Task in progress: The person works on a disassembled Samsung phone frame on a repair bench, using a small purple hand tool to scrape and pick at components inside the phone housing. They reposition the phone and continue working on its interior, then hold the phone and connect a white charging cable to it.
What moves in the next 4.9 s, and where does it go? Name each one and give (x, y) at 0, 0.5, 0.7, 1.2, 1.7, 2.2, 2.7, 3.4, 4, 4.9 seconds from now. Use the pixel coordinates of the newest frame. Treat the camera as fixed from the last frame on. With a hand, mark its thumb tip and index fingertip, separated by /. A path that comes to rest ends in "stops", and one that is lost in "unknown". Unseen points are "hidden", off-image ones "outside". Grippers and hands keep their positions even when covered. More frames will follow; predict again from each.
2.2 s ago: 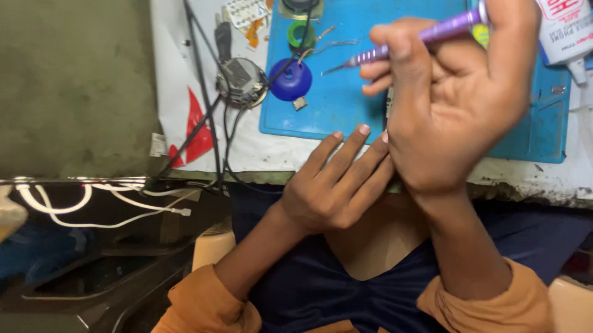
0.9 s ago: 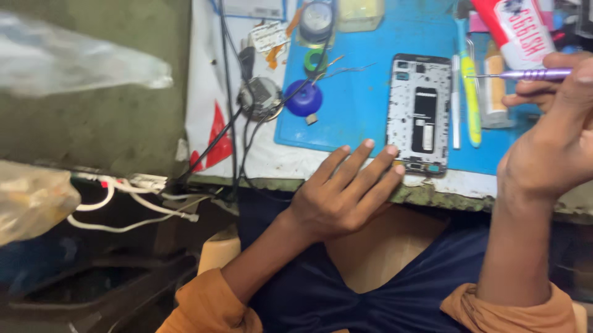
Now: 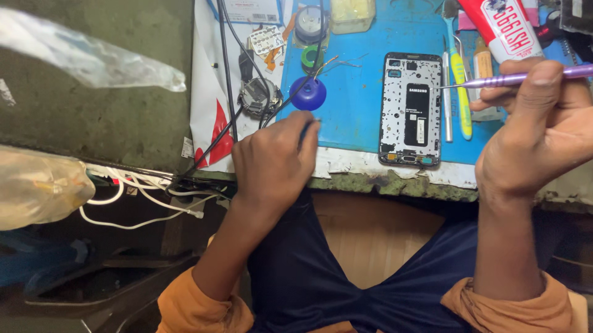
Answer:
purple precision screwdriver: (519, 79) (393, 113) (387, 113) (386, 117) (518, 118) (474, 158) (473, 159) (468, 161) (468, 161) (468, 181)
small silver metal component: (320, 125) (330, 132) stops
disassembled Samsung phone frame: (410, 110) (410, 110) (410, 110) (410, 110) (410, 110) (410, 110) (410, 110) (410, 110) (410, 110) (422, 101)
left hand: (318, 124)/(311, 118) (331, 151)/(326, 122) (336, 150)/(331, 122) (335, 138)/(333, 128) (332, 141)/(331, 123) (395, 199)/(386, 166) stops
right hand: (542, 79)/(518, 77) (391, 105)/(427, 74) (380, 107)/(412, 75) (377, 112)/(409, 79) (525, 109)/(518, 115) (463, 158)/(536, 149) (459, 153)/(537, 145) (456, 158)/(529, 147) (457, 157)/(527, 152) (438, 173)/(514, 177)

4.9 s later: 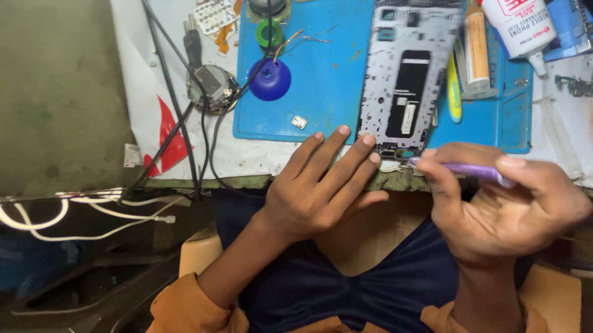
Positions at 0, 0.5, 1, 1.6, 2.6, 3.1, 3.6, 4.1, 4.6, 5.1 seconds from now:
purple precision screwdriver: (459, 168) (435, 198) (461, 188) (463, 182) (447, 126) (453, 123) (505, 139) (459, 137) (460, 137) (453, 139)
disassembled Samsung phone frame: (405, 79) (392, 87) stops
left hand: (384, 190)/(374, 152) (382, 185)/(375, 141) (364, 169)/(375, 139) unknown
right hand: (426, 159)/(510, 163) (425, 195)/(474, 224) (452, 182)/(505, 196) (455, 173)/(512, 183) (414, 130)/(496, 82) (422, 145)/(489, 94) (450, 143)/(571, 109) (425, 140)/(516, 106) (421, 142)/(510, 112) (425, 149)/(500, 107)

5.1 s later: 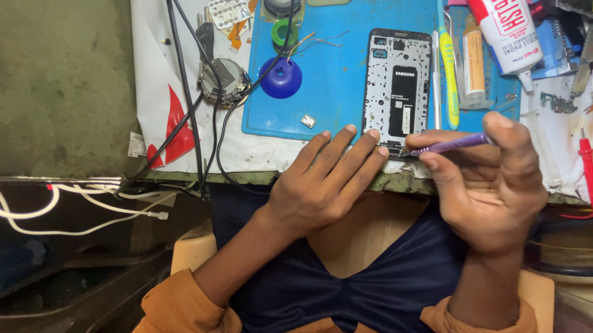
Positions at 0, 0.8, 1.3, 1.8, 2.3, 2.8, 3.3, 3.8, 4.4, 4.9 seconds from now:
purple precision screwdriver: (448, 146) (459, 143) (447, 145) (473, 153) (450, 159) (504, 133) (451, 125) (418, 133) (395, 114) (402, 116)
left hand: (367, 174)/(379, 145) (365, 174)/(377, 146) (365, 174)/(377, 146) (393, 205)/(378, 153) (378, 172)/(363, 159) (309, 114)/(296, 117) (306, 120)/(300, 117) (312, 120)/(308, 108) (391, 122)/(408, 86) (402, 128)/(424, 34)
right hand: (421, 155)/(493, 118) (430, 147)/(517, 112) (422, 150)/(495, 118) (433, 165)/(534, 141) (410, 171)/(506, 145) (471, 149)/(580, 135) (415, 138)/(527, 103) (384, 148)/(466, 109) (379, 144)/(407, 95) (377, 165)/(416, 93)

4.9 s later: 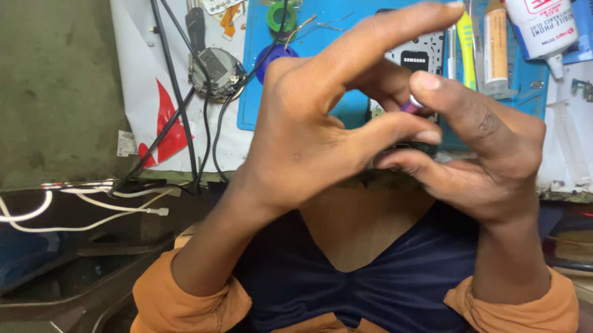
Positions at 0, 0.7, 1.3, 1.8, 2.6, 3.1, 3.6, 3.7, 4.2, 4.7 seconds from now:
purple precision screwdriver: (411, 108) (404, 123) (404, 116) (411, 124) (401, 127) (437, 118) (397, 121) (397, 120) (402, 120) (406, 120)
left hand: (411, 123)/(438, 15) (413, 147)/(424, 3) (409, 152)/(420, 13) (401, 152)/(438, 13) (404, 144)/(426, 20) (376, 183)/outside (385, 161)/(380, 17) (387, 162)/(384, 23) (364, 132)/(412, 36) (379, 125)/(421, 39)
right hand: (384, 160)/(428, 83) (380, 165)/(417, 93) (385, 164)/(425, 89) (388, 148)/(430, 85) (381, 151)/(427, 89) (401, 141)/(476, 85) (380, 143)/(438, 87) (379, 144)/(436, 89) (387, 135)/(433, 89) (387, 136)/(430, 92)

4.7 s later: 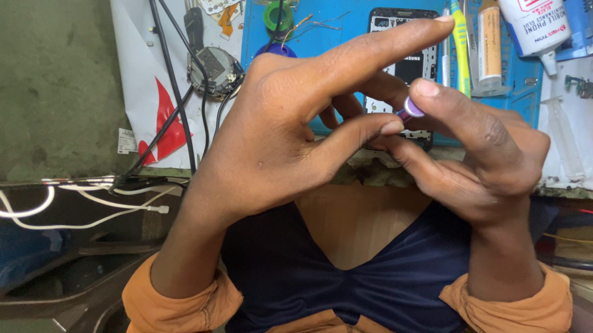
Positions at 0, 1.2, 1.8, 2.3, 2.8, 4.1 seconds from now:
purple precision screwdriver: (401, 117) (394, 115) (385, 123) (390, 117) (445, 92) (461, 70)
left hand: (374, 122)/(413, 37) (393, 135)/(425, 29) (426, 158)/(441, 34) (347, 123)/(365, 82) (336, 162)/(342, 151) (275, 122)/(262, 107)
right hand: (384, 133)/(424, 89) (381, 153)/(415, 92) (386, 140)/(414, 90) (384, 139)/(430, 82) (420, 117)/(526, 59) (436, 104)/(550, 38)

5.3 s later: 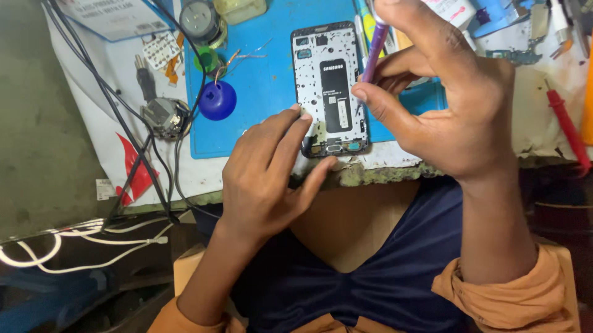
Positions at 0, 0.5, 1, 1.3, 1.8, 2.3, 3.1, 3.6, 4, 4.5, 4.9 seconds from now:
purple precision screwdriver: (372, 57) (382, 71) (386, 76) (385, 82) (392, 88) (391, 95) (403, 83) (405, 86) (410, 82) (393, 85) (403, 80)
left hand: (327, 160)/(303, 116) (336, 159)/(310, 112) (339, 160)/(311, 114) (338, 159)/(310, 114) (337, 158)/(311, 115) (337, 155)/(312, 113) (346, 155)/(318, 114) (349, 155)/(320, 113) (349, 155)/(320, 114) (387, 93)/(397, 46) (395, 98)/(408, 63)
right hand: (366, 84)/(399, 22) (377, 90)/(402, 38) (382, 93)/(404, 46) (375, 96)/(400, 43) (375, 100)/(422, 49) (385, 111)/(423, 59) (379, 90)/(423, 45) (385, 98)/(435, 50) (395, 96)/(451, 41) (410, 126)/(422, 45) (431, 128)/(434, 42)

